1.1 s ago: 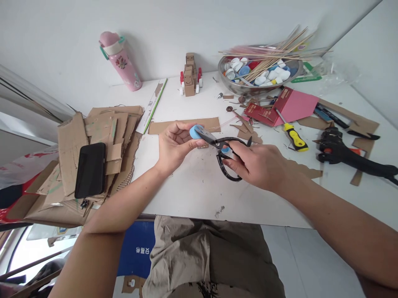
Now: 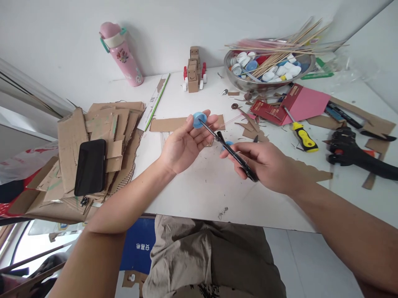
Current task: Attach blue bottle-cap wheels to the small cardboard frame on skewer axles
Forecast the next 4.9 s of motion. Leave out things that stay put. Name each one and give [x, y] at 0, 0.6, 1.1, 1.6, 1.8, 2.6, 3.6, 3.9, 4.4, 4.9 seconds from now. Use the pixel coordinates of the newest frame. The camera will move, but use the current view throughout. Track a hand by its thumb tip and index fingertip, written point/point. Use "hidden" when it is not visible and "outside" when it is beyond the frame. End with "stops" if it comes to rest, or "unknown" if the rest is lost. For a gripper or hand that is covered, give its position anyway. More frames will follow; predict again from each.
blue bottle cap: [199, 120] [203, 120] [202, 122] [202, 119] [200, 118] [199, 124] [220, 166] [232, 171] stops
blue bottle cap: [229, 145] [229, 145] [229, 145] [229, 145] [229, 145] [229, 145] [229, 145] [228, 143] [226, 141] [204, 122]
black scissors: [229, 149] [229, 143] [229, 145] [231, 149] [231, 150] [241, 141] [241, 128] [227, 140] [253, 128] [240, 133]
left hand: [195, 108]/[208, 114] [205, 119]/[207, 117] [209, 123]/[209, 118] [205, 119]/[210, 118] [202, 117]/[210, 117] [207, 132]/[201, 114] [217, 167]/[226, 158] [218, 163]/[220, 160] [233, 149]/[229, 135] [203, 122]/[208, 113]
right hand: [227, 149]/[223, 165] [225, 148]/[226, 153] [224, 150]/[221, 157] [228, 152]/[226, 167] [231, 148]/[225, 169] [225, 154]/[242, 147] [233, 140]/[238, 141] [228, 148]/[231, 145] [217, 148]/[246, 141] [237, 140]/[234, 141]

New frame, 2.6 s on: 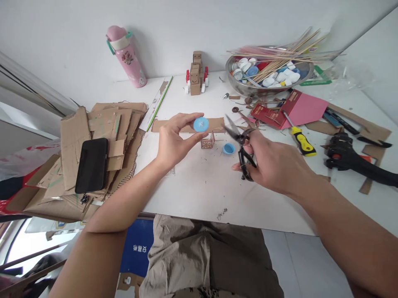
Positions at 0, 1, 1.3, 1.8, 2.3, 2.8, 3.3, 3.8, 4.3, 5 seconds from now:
blue bottle cap: [201, 125] [220, 167] [232, 172] stops
blue bottle cap: [229, 149] [229, 149] [228, 147] [227, 142] [205, 123] [204, 125] [204, 127] [206, 127] [205, 127] [198, 116]
black scissors: [241, 143] [241, 131] [227, 142] [253, 131] [240, 136] [234, 143] [236, 148] [240, 155] [237, 154] [232, 151]
left hand: [208, 133]/[203, 115] [216, 169]/[226, 160] [218, 164]/[220, 162] [233, 151]/[230, 136] [205, 123]/[209, 115] [201, 123]/[209, 118] [202, 125]/[210, 119] [210, 131]/[211, 120] [210, 132]/[212, 121] [194, 112]/[198, 110]
right hand: [225, 155]/[242, 149] [233, 142]/[238, 143] [228, 150]/[231, 147] [217, 148]/[245, 143] [237, 142]/[234, 143] [235, 145]/[233, 150] [233, 152]/[227, 150] [230, 152]/[221, 164] [229, 155]/[218, 164] [224, 154]/[232, 165]

